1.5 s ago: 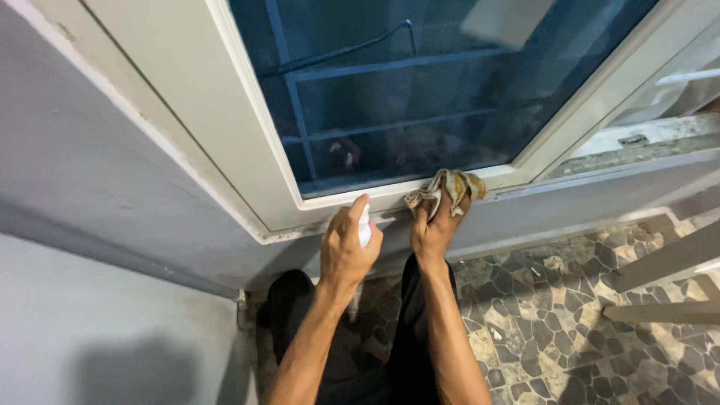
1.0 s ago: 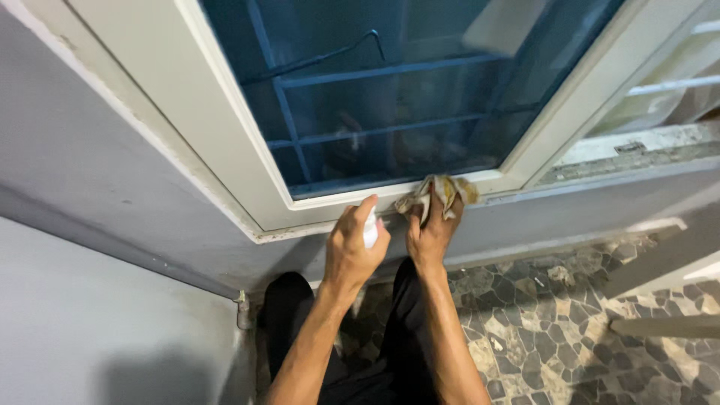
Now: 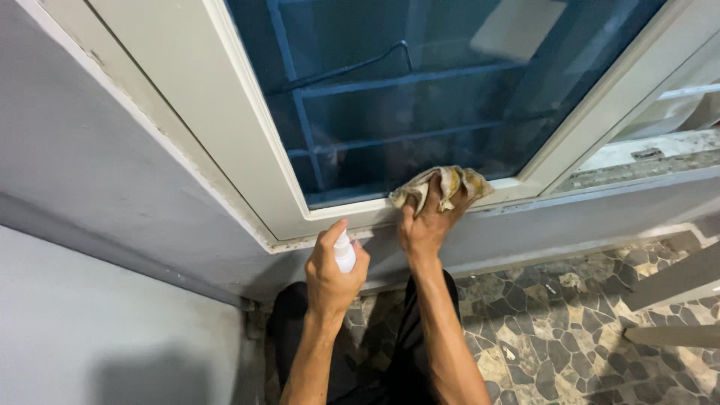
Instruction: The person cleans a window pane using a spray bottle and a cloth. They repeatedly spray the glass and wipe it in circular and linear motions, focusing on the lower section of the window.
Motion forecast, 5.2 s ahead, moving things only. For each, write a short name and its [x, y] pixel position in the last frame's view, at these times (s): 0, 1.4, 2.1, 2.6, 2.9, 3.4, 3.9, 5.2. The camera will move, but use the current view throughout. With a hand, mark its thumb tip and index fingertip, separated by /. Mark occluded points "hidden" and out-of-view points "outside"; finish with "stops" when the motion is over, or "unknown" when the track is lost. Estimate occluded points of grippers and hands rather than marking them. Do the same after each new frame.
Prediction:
small white spray bottle: [344, 254] [331, 272] [328, 272] [328, 277] [301, 283] [321, 287] [328, 289] [347, 283]
cream cloth with yellow stripes: [442, 187] [373, 210] [371, 200] [330, 206] [457, 195] [476, 187] [462, 185] [443, 195]
left hand: [357, 242]/[340, 220] [345, 258]/[324, 241] [344, 259]/[323, 241] [346, 263]/[323, 247] [319, 268]/[294, 250] [339, 274]/[319, 254] [348, 275]/[325, 257] [368, 273]/[349, 251]
right hand: [407, 199]/[431, 175] [355, 235]/[365, 204] [351, 229]/[356, 206] [328, 234]/[322, 220] [421, 202]/[433, 189] [452, 204]/[453, 185] [429, 192]/[432, 178] [417, 219]/[434, 196]

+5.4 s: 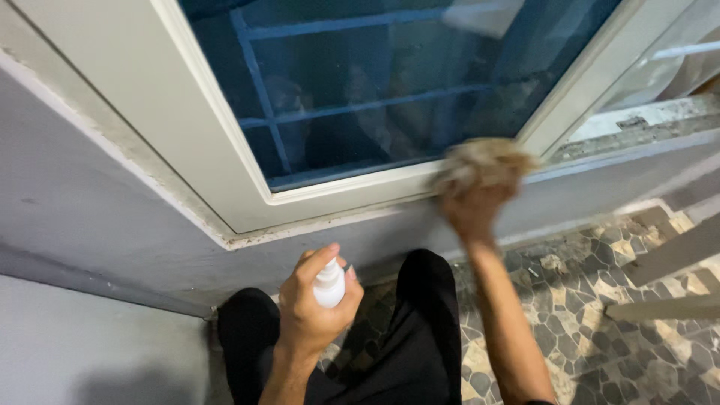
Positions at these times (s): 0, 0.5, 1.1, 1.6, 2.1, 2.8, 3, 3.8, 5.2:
small white spray bottle: [328, 283] [355, 309] [299, 289] [302, 293] [307, 295] [303, 276] [328, 270] [316, 286] [349, 296]
cream cloth with yellow stripes: [484, 163] [308, 195] [310, 193] [322, 194] [326, 193] [479, 171] [364, 191] [492, 163] [320, 194]
left hand: [353, 270]/[331, 247] [380, 294]/[359, 270] [323, 268]/[291, 249] [327, 274]/[296, 250] [332, 276]/[304, 251] [322, 256]/[295, 237] [346, 254]/[320, 232] [341, 266]/[314, 245] [372, 282]/[350, 260]
right hand: [449, 175]/[473, 154] [307, 218]/[298, 207] [303, 217]/[294, 206] [321, 227]/[314, 205] [321, 222]/[314, 206] [434, 197]/[453, 161] [363, 215]/[363, 200] [463, 174]/[477, 158] [317, 232]/[312, 215]

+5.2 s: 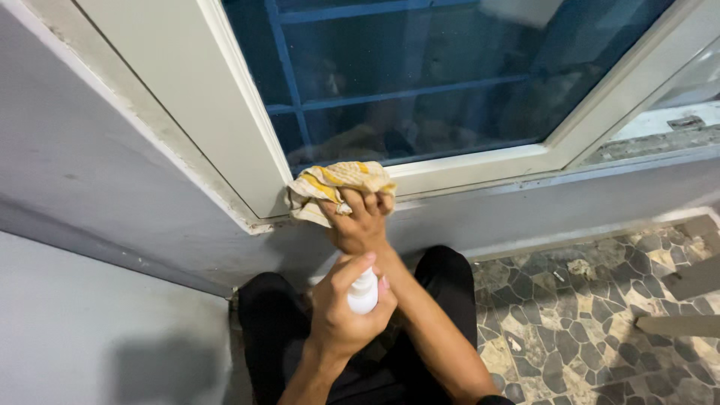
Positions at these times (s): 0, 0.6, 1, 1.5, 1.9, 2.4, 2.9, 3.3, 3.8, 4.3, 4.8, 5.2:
small white spray bottle: [362, 291] [368, 248] [350, 226] [417, 220] [386, 237] [330, 275] [320, 286] [338, 284] [340, 288] [343, 285] [350, 278] [340, 281]
cream cloth with yellow stripes: [340, 187] [422, 178] [510, 165] [538, 162] [531, 164] [471, 175] [443, 170] [323, 190] [353, 196] [438, 177] [467, 171] [523, 149]
left hand: [387, 278]/[366, 255] [380, 235]/[366, 213] [367, 215]/[349, 194] [427, 218]/[420, 188] [403, 225]/[387, 200] [351, 258]/[329, 239] [343, 267]/[318, 248] [362, 265]/[337, 243] [363, 272]/[341, 249] [364, 267]/[347, 246] [371, 260]/[354, 239] [361, 262]/[344, 242]
right hand: [335, 224]/[330, 208] [402, 205]/[427, 182] [481, 183]/[497, 158] [513, 179]/[532, 155] [492, 182]/[516, 160] [444, 187]/[459, 167] [408, 180]/[414, 178] [329, 209]/[323, 199] [355, 211]/[357, 203] [415, 193]/[431, 173] [434, 187]/[454, 169] [495, 156]/[526, 140]

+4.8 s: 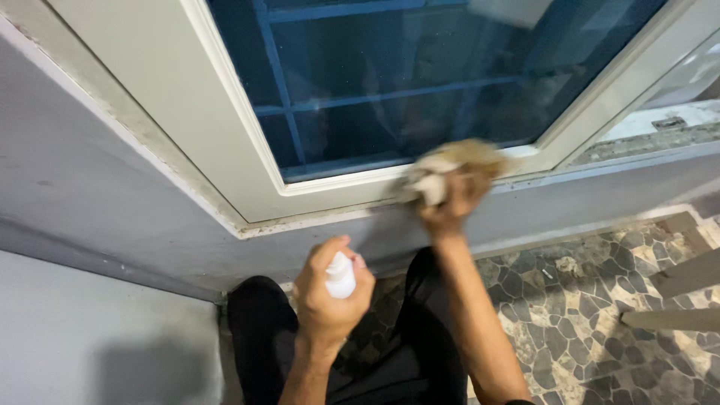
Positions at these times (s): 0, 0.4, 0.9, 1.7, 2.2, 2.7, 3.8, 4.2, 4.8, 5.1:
small white spray bottle: [340, 277] [329, 280] [328, 276] [363, 306] [362, 302] [345, 297] [349, 299] [314, 294] [326, 288] [332, 299]
cream cloth with yellow stripes: [454, 168] [508, 146] [495, 158] [318, 189] [314, 190] [351, 165] [417, 178] [465, 169] [514, 157] [522, 150]
left hand: [361, 258]/[343, 238] [350, 261]/[333, 240] [349, 257]/[329, 236] [387, 287]/[374, 268] [382, 286]/[370, 267] [367, 276]/[353, 259] [370, 277]/[356, 260] [335, 267]/[315, 250] [345, 267]/[329, 247] [353, 276]/[335, 256]
right hand: [422, 184]/[442, 165] [481, 153]/[511, 137] [466, 170]/[488, 149] [323, 208]/[312, 197] [315, 235]/[307, 203] [341, 205]/[344, 179] [387, 203]/[415, 174] [436, 177]/[450, 161] [491, 170]/[516, 148] [473, 170]/[504, 148]

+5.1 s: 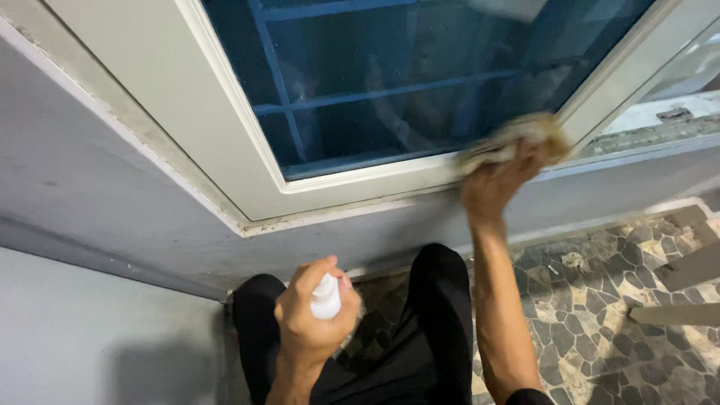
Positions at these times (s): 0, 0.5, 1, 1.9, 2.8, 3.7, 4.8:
small white spray bottle: [325, 298] [302, 302] [306, 301] [315, 293] [307, 295] [338, 289] [331, 303]
cream cloth with yellow stripes: [514, 143] [501, 149] [471, 160] [375, 179] [516, 142] [452, 138] [454, 170]
left hand: [347, 275]/[327, 255] [322, 278]/[300, 259] [326, 275]/[304, 260] [334, 272]/[312, 254] [329, 275]/[309, 256] [361, 271]/[345, 254] [352, 283]/[334, 266]
right hand: [467, 165]/[496, 142] [480, 166]/[498, 144] [422, 179]/[458, 154] [371, 196]/[373, 184] [469, 154]/[500, 135] [425, 161]/[445, 138] [418, 190]/[444, 158]

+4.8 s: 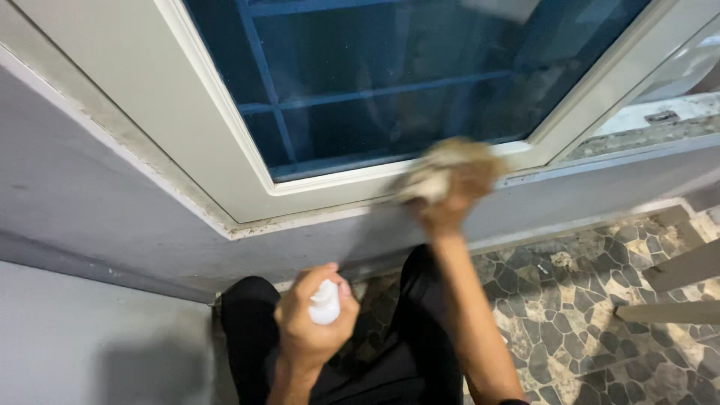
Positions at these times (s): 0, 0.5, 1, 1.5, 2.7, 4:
small white spray bottle: [324, 303] [308, 301] [323, 299] [334, 290] [463, 176] [299, 306]
cream cloth with yellow stripes: [450, 169] [515, 152] [503, 149] [509, 143] [493, 158] [367, 154]
left hand: [346, 282]/[328, 265] [331, 278]/[310, 262] [347, 277]/[331, 259] [358, 268]/[332, 261] [473, 169]/[482, 134] [325, 280]/[303, 264]
right hand: [413, 188]/[441, 157] [491, 170]/[509, 144] [465, 161]/[504, 137] [465, 157]/[498, 130] [428, 180]/[466, 153] [360, 182]/[357, 150]

